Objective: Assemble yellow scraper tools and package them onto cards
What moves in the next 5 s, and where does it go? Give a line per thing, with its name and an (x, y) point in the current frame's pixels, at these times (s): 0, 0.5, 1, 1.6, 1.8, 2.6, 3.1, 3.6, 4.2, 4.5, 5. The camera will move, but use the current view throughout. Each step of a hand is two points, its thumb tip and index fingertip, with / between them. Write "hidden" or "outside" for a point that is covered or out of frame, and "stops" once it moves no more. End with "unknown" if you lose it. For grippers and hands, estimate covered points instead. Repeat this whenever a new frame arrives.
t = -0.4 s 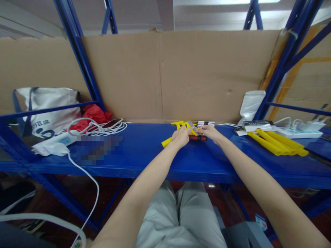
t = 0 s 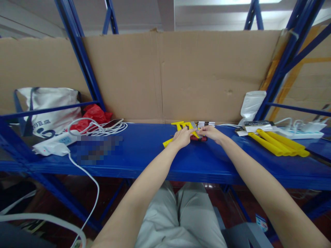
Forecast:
yellow plastic clamp plate: hidden hidden hidden (203, 131) (205, 130) (211, 132) (206, 127) (203, 128) (202, 128) (201, 130) (198, 132)
right hand: (196, 133)/(198, 135) (198, 130)/(198, 133) (203, 133)/(204, 134) (206, 134)/(206, 135) (207, 132)/(208, 134) (212, 126)/(210, 126) (206, 127)/(204, 126) (201, 127)/(202, 127) (201, 128)/(201, 126) (199, 129)/(200, 129) (194, 129)/(199, 131)

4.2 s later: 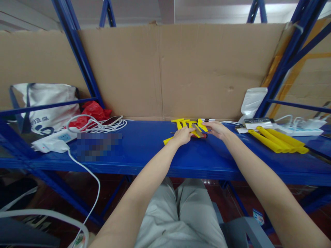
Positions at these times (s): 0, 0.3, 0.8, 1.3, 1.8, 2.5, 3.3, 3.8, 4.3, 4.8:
yellow plastic clamp plate: (202, 125) (200, 127) (198, 129) (198, 129) (198, 129) (199, 130) (201, 133) stops
left hand: (192, 133)/(195, 129) (192, 133)/(193, 125) (192, 133)/(192, 127) (193, 133)/(194, 129) (193, 132)/(194, 129) (193, 132)/(196, 129) (196, 136)/(198, 133) stops
right hand: (201, 125)/(201, 123) (199, 126)/(200, 126) (194, 127)/(198, 129) (194, 127)/(200, 129) (201, 124)/(202, 125) (216, 131)/(211, 128) (209, 130)/(207, 130) (208, 131)/(207, 132) (205, 125)/(204, 127) (200, 129)/(199, 130)

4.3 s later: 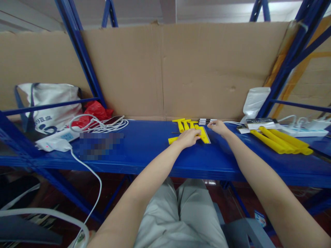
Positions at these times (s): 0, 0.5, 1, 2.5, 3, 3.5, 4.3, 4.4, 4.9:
yellow T-shaped scraper handle: (180, 138) (180, 138) (179, 138) (176, 127) (179, 135) (180, 136) stops
yellow plastic clamp plate: (205, 135) (203, 134) (203, 133) (176, 111) (178, 118) (181, 121) (188, 124) stops
left hand: (199, 137)/(200, 137) (199, 136)/(201, 135) (197, 135)/(200, 133) (179, 119)/(181, 116) (183, 125)/(181, 123) (185, 126)/(184, 125) (189, 130)/(190, 128) stops
right hand: (207, 125)/(206, 127) (202, 129)/(201, 130) (201, 126)/(200, 124) (197, 137)/(202, 137) (202, 132)/(204, 135) unknown

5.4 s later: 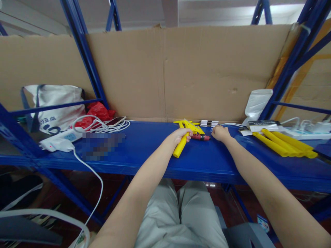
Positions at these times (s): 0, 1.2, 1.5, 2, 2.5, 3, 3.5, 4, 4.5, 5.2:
red and black screwdriver: (199, 137) (199, 137) (199, 137) (199, 137) (197, 135) (216, 124) (217, 121) (217, 121) (216, 120) (213, 120)
right hand: (213, 131)/(213, 132) (198, 128)/(199, 130) (197, 128)/(199, 129) (200, 128)/(200, 127) (202, 137)/(205, 137) (223, 109)/(227, 116) (231, 108)/(234, 114) (231, 110)/(234, 115) (229, 108)/(230, 112) (225, 107)/(227, 110)

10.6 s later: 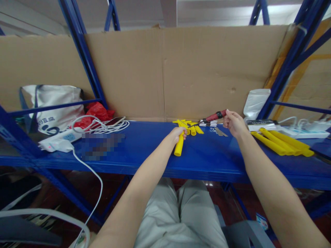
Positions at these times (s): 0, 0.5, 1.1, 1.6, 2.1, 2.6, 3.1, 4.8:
yellow plastic clamp plate: (183, 125) (183, 125) (183, 125) (183, 125) (183, 125) (183, 123) (184, 122) (196, 129)
red and black screwdriver: (211, 118) (212, 119) (211, 118) (213, 121) (214, 122) (213, 123) (213, 124) (198, 137)
left hand: (186, 131)/(186, 129) (186, 131)/(186, 129) (186, 132)/(186, 129) (187, 131)/(187, 129) (186, 132)/(186, 129) (187, 131)/(187, 129) (188, 131)/(189, 130) (190, 136)/(195, 127)
right hand: (224, 108)/(227, 114) (226, 107)/(225, 113) (224, 109)/(227, 114) (223, 110)/(228, 117) (224, 113)/(228, 119) (224, 113)/(227, 121) (224, 119)/(226, 122) unknown

